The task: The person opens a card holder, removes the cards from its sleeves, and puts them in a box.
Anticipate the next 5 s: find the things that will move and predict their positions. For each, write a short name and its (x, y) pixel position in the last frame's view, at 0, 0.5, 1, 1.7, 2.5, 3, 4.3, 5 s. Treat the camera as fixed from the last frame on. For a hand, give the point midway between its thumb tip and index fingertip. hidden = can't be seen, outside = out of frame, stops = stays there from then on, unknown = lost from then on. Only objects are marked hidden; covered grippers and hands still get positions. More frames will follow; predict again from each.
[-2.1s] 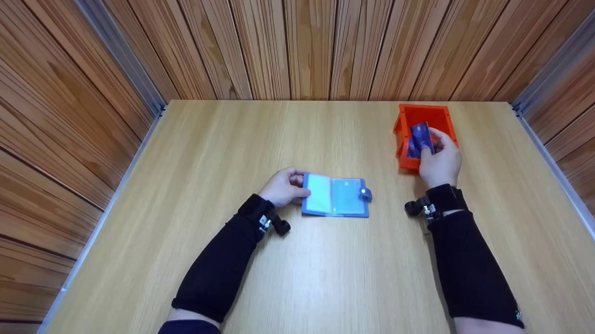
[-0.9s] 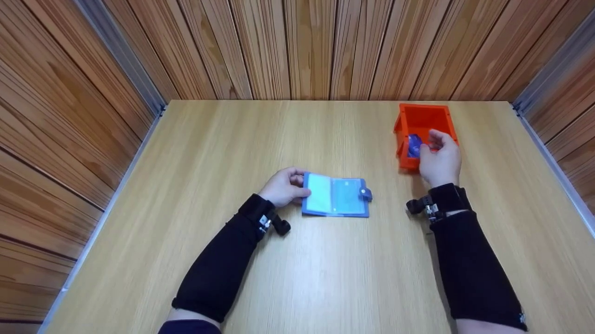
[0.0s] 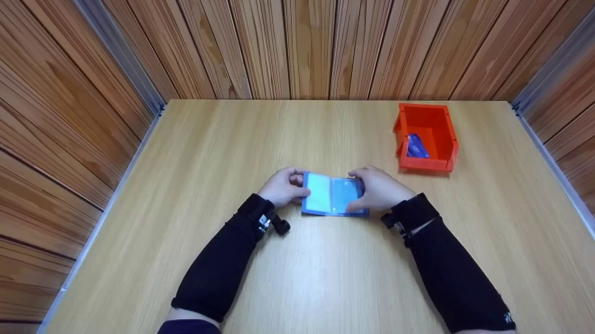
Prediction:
right hand: (351, 192) (350, 195) (351, 195) (348, 180) (318, 210) (319, 196) (334, 182) (333, 187)

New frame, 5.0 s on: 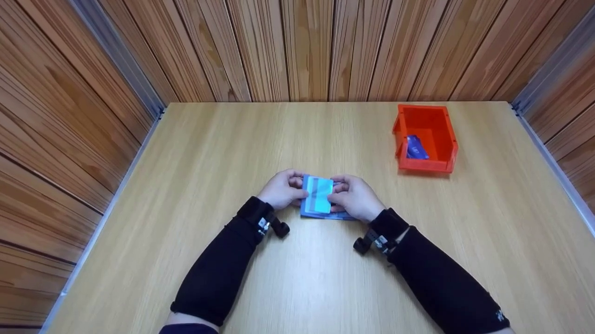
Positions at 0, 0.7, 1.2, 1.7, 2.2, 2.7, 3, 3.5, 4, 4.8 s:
teal card with black stripe: (321, 195) (321, 195) (323, 195) (343, 188) (378, 153) (432, 135) (421, 144) (420, 143) (416, 147) (415, 147)
right hand: (333, 189) (334, 189) (335, 188) (352, 179) (390, 147) (442, 133) (433, 141) (438, 144) (431, 145) (407, 137)

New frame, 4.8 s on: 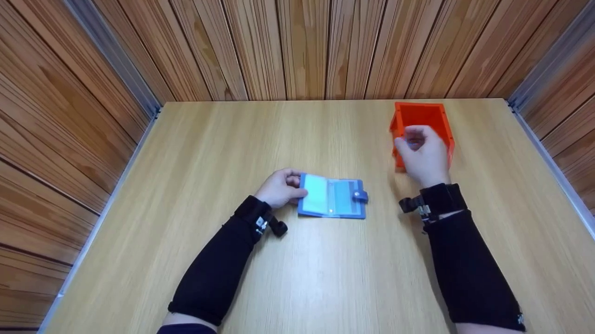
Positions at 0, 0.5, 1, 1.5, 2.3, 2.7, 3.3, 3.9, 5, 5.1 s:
right hand: (404, 135) (345, 188) (343, 196) (344, 196) (343, 191) (329, 183) (314, 215) (334, 178) (334, 189) (334, 189)

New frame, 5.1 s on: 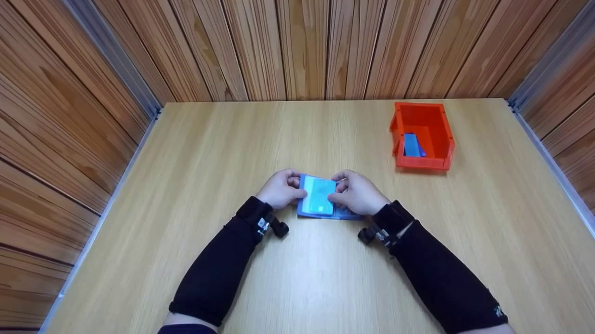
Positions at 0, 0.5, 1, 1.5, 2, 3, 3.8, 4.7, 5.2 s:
light blue VIP card: (323, 197) (331, 196) (338, 193) (379, 150) (443, 132) (417, 147) stops
right hand: (334, 189) (343, 185) (347, 182) (395, 141) (458, 127) (433, 142) (373, 157) (346, 199) (346, 200)

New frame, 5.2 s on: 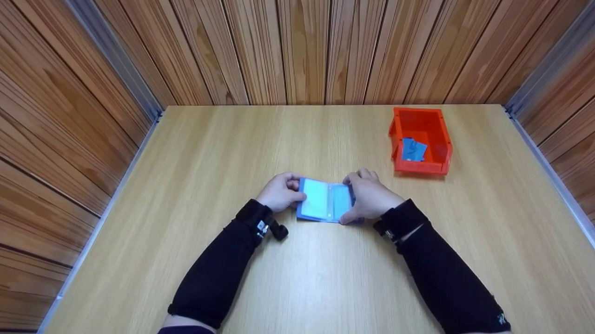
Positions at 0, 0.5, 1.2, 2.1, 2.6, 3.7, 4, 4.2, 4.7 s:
light blue VIP card: hidden hidden (315, 199) (320, 199) (323, 200) (351, 187) (387, 152) (432, 135) (424, 144)
right hand: (345, 203) (338, 188) (316, 214) (333, 191) (338, 191) (363, 172) (404, 142) (445, 128) (435, 139)

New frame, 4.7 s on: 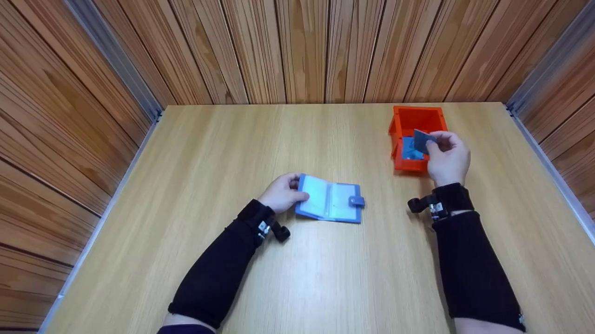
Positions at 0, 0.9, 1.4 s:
right hand: (434, 137) (428, 144) (420, 137)

